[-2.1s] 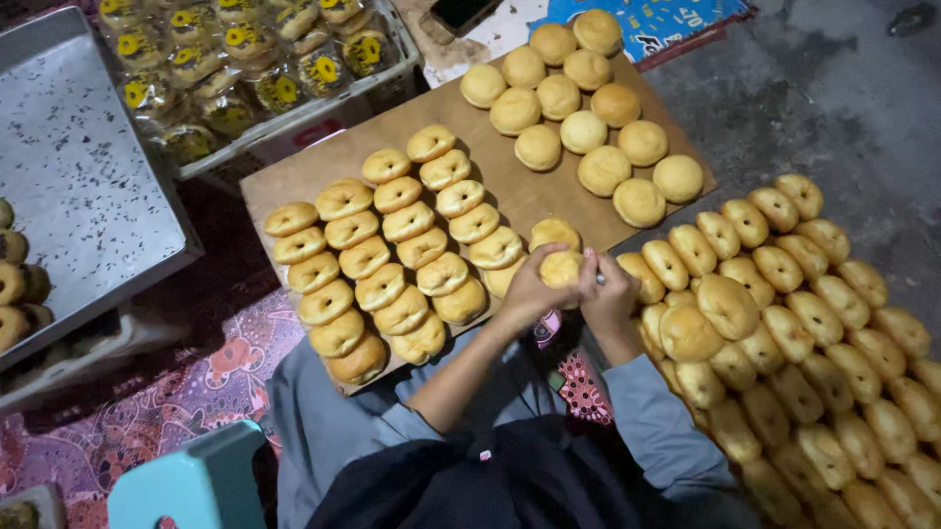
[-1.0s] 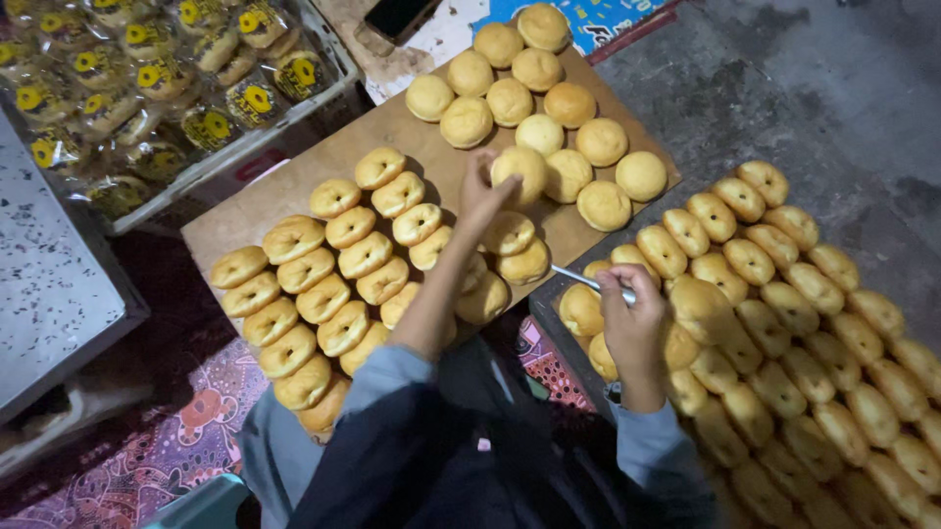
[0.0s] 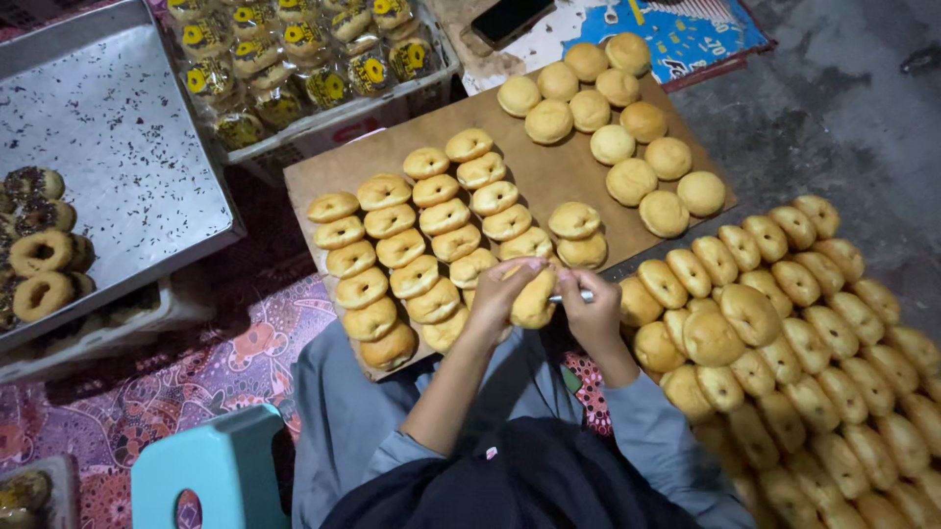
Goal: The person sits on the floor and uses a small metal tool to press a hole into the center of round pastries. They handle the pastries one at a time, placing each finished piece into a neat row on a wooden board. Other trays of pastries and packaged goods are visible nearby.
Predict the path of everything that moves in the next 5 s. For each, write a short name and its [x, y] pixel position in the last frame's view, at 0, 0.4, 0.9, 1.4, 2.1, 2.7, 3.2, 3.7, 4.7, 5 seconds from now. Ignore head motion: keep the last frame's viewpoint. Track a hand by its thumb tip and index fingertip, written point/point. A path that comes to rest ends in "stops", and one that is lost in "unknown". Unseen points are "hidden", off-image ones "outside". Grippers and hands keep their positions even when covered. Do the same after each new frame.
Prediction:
small metal tool: [570, 297] [571, 295] [604, 278] [704, 280] [662, 283] [564, 267] [545, 288] [511, 329] [507, 305] [513, 301]
round golden pastry: [532, 297] [536, 298] [571, 280] [567, 202] [555, 201] stops
round golden pastry: [548, 121] [548, 121] [548, 121] [548, 121] [569, 118] [507, 253] [477, 287] [471, 312] [464, 313] [473, 306]
left hand: [535, 267]/[542, 263] [529, 269]/[540, 265] [582, 313]/[575, 253] [563, 222]/[578, 182] [572, 129]/[547, 114] [495, 235]/[504, 221] [465, 267]/[476, 253] [454, 289]/[472, 271] [465, 294]/[466, 277] [471, 286]/[473, 272]
right hand: [564, 274]/[561, 282] [554, 277]/[553, 289] [591, 255]/[594, 266] [735, 261]/[726, 275] [684, 266]/[675, 278] [567, 261]/[571, 265] [564, 267]/[560, 276] [502, 332]/[512, 324] [489, 287]/[489, 292] [506, 278]/[503, 284]

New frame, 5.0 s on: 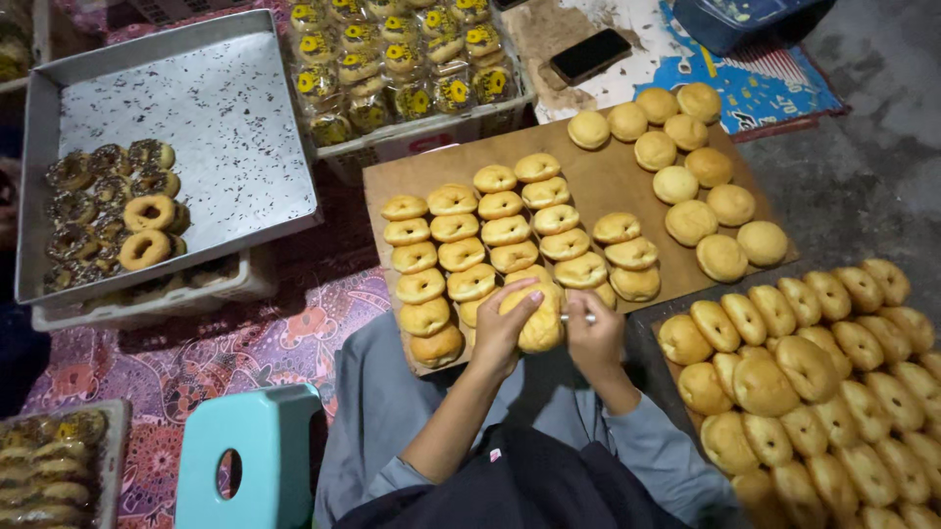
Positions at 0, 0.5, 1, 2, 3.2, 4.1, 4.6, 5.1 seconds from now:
small metal tool: [576, 317] [672, 306] [783, 319] [662, 254] [611, 304] [712, 290] [779, 351] [752, 381]
round golden pastry: [535, 316] [640, 300] [622, 202] [605, 203] stops
round golden pastry: [588, 129] [588, 129] [588, 129] [585, 212] [569, 299] [613, 210] [602, 192] [593, 178]
round golden pastry: [720, 257] [720, 257] [720, 257] [720, 257] [720, 257] [720, 257] [720, 257] [738, 275]
left hand: [537, 296]/[540, 283] [642, 333]/[638, 267] [614, 219]/[630, 184] [582, 176]/[585, 176] [562, 278]/[562, 268] [607, 238]/[628, 192] [605, 204]/[625, 170] [752, 275]/[751, 241]
right hand: [573, 294]/[568, 300] [667, 283]/[663, 289] [826, 313]/[807, 321] [666, 260]/[663, 248] [603, 279]/[603, 287] [738, 275]/[729, 283] [816, 339]/[798, 346] [789, 372]/[771, 379]

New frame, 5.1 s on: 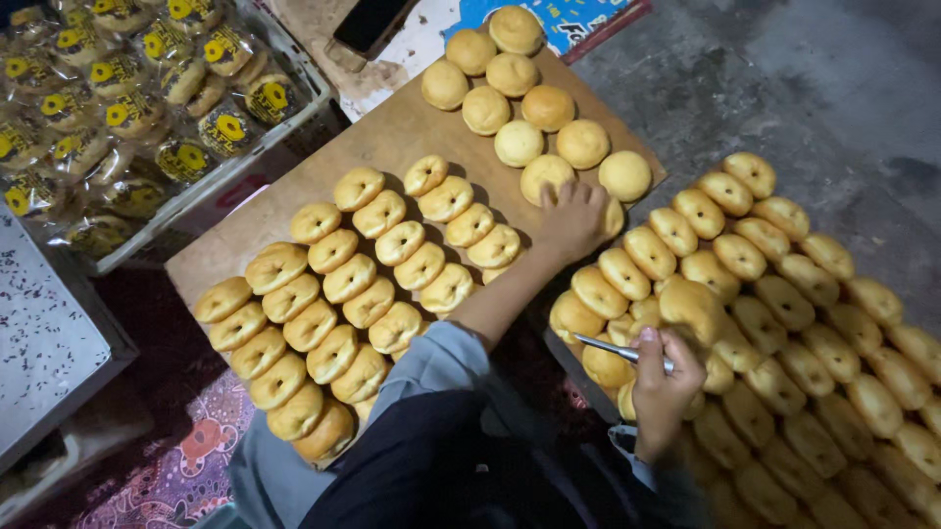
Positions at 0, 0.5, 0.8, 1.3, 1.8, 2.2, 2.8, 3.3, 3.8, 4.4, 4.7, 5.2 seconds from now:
small metal tool: [622, 351] [542, 326] [485, 370] [441, 405] [446, 396] [430, 389] [343, 394] [315, 351] [482, 246] [727, 262] [733, 278] [665, 258]
round golden pastry: [603, 217] [479, 305] [426, 332] [412, 373] [420, 387] [406, 393] [331, 402] [309, 351] [427, 253] [570, 231] [581, 236] [570, 245]
round golden pastry: [547, 178] [547, 178] [547, 178] [547, 178] [547, 178] [547, 178] [547, 178] [547, 178] [547, 178] [547, 178] [547, 178] [570, 187]
left hand: [607, 223]/[595, 189] [453, 289]/[467, 272] [392, 329]/[400, 306] [398, 374]/[390, 348] [399, 383]/[401, 362] [369, 377]/[384, 364] [285, 404]/[295, 383] [265, 342]/[280, 326] [429, 284]/[415, 222] [592, 222]/[587, 202] [582, 259]/[591, 216] [580, 190]/[548, 173]
right hand: [650, 332]/[638, 342] [550, 324]/[553, 319] [494, 359]/[498, 360] [417, 386]/[427, 388] [422, 377]/[426, 376] [402, 379]/[413, 388] [318, 377]/[330, 386] [289, 329]/[301, 337] [490, 215]/[494, 219] [752, 234]/[740, 254] [753, 251]/[743, 267] [678, 251]/[677, 252]

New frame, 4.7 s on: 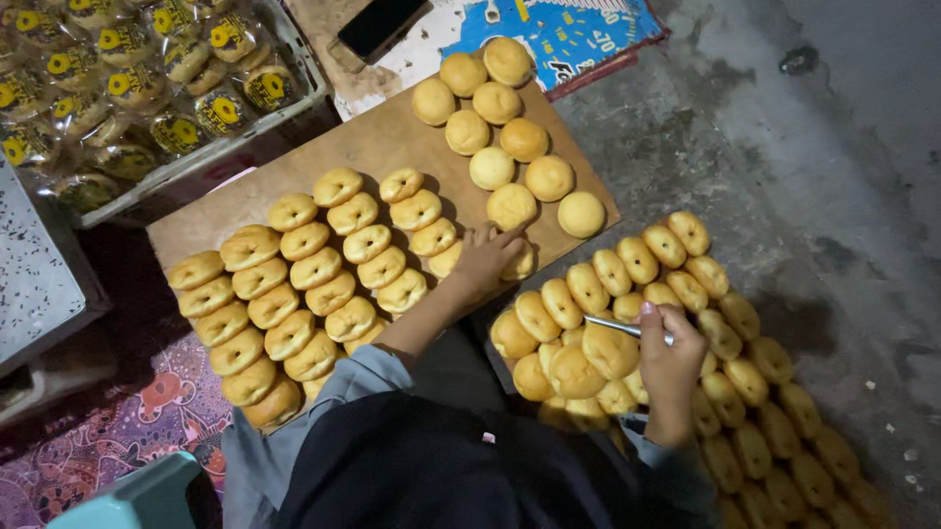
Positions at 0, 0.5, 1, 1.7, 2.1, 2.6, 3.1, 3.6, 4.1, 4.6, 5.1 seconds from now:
small metal tool: [628, 329] [574, 301] [510, 279] [491, 366] [493, 373] [509, 341] [602, 301] [632, 313] [530, 267] [498, 326] [506, 339]
round golden pastry: [510, 206] [516, 210] [459, 263] [460, 361] [460, 363] [477, 339] [498, 240] stops
round pale yellow pastry: [491, 168] [491, 168] [491, 168] [491, 168] [491, 168] [491, 168] [491, 168] [494, 170] [472, 229] [448, 301] [464, 335]
left hand: [511, 285]/[523, 246] [523, 215]/[495, 194] [435, 244]/[449, 230] [441, 342]/[451, 330] [436, 351]/[445, 337] [469, 330]/[471, 309] [496, 263]/[507, 214] [494, 172]/[470, 174] [461, 227]/[455, 209] [425, 291]/[421, 277] [466, 321]/[468, 305]
right hand: [647, 307]/[638, 320] [585, 297]/[586, 296] [518, 278]/[519, 274] [466, 348]/[471, 353] [475, 350]/[476, 352] [492, 319]/[496, 324] [624, 277]/[615, 288] [660, 296]/[651, 302] [534, 268]/[535, 267] [506, 322]/[513, 321] [494, 319]/[496, 326]

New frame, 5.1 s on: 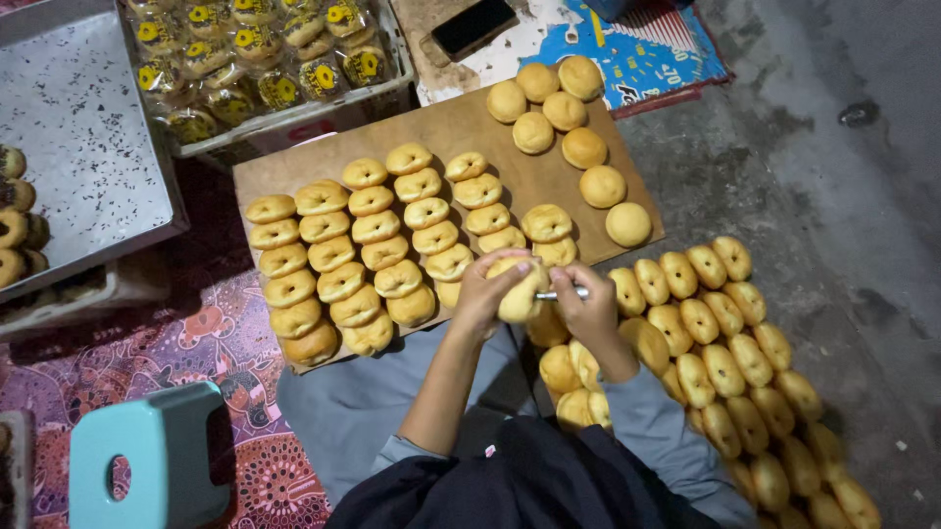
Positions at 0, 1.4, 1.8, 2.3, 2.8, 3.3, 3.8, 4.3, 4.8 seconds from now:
small metal tool: [560, 294] [611, 285] [599, 314] [597, 300] [568, 270] [550, 304] [543, 299] [538, 314] [545, 300]
round pale yellow pastry: [518, 289] [548, 188] [534, 195] stops
round golden pastry: [532, 132] [532, 132] [539, 128] [532, 149] [507, 247] [504, 292] [506, 306] [497, 328] [510, 317]
left hand: [528, 268]/[531, 257] [545, 200]/[562, 170] [539, 117]/[519, 112] [542, 148]/[520, 124] [488, 224]/[493, 219] [514, 276]/[510, 258] [501, 286]/[504, 275] [497, 290]/[507, 289] [505, 282]/[513, 281]
right hand: [553, 272]/[553, 281] [628, 265]/[623, 273] [613, 294]/[609, 302] [613, 279]/[609, 294] [572, 270]/[576, 267] [535, 285]/[539, 290] [532, 276]/[539, 292] [524, 293]/[517, 297] [529, 280]/[531, 280]

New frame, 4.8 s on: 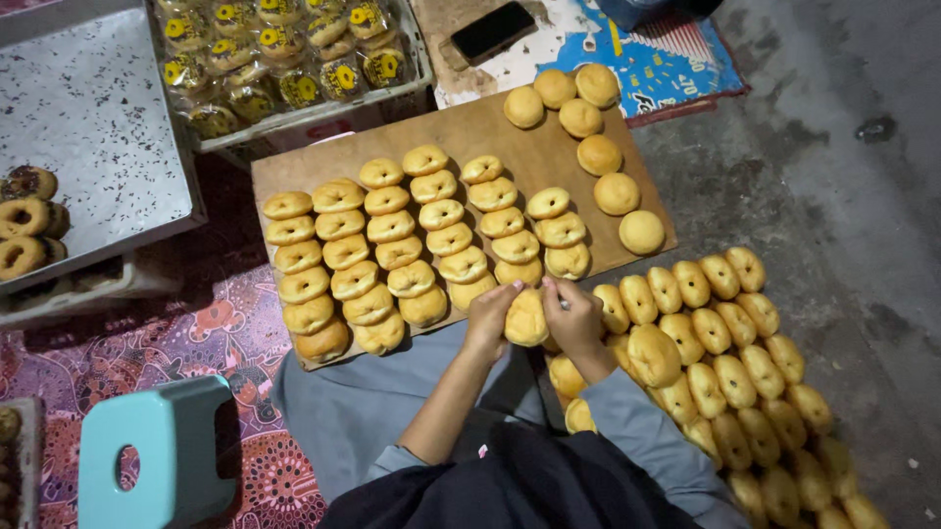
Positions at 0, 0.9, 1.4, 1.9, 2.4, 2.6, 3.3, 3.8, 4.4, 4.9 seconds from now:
small metal tool: [562, 301] [677, 307] [633, 287] [553, 288] [548, 326] [550, 310] [644, 304] [712, 299] [572, 294] [457, 289]
round golden pastry: [526, 317] [539, 170] stops
round golden pastry: [523, 106] [523, 106] [552, 123] [504, 264] [513, 320] [518, 308] [518, 295] [532, 141] [493, 151] [493, 151]
round golden pastry: [641, 232] [641, 232] [641, 232] [641, 232] [641, 232] [641, 232] [641, 232] [641, 232] [629, 216] [626, 243]
left hand: [521, 283]/[529, 282] [546, 171]/[549, 161] [562, 107]/[536, 88] [485, 240]/[500, 226] [508, 290]/[519, 287] [506, 285]/[514, 278] [533, 326]/[521, 273] [541, 147]/[545, 127] [393, 219]/[378, 193] [192, 357]/[100, 367]
right hand: [546, 281]/[548, 281] [707, 290]/[696, 306] [652, 274]/[648, 274] [559, 285]/[565, 285] [539, 301]/[539, 313] [539, 286]/[540, 287] [532, 268]/[537, 274] [734, 323]/[730, 315] [612, 238]/[649, 207] [544, 243]/[562, 185]

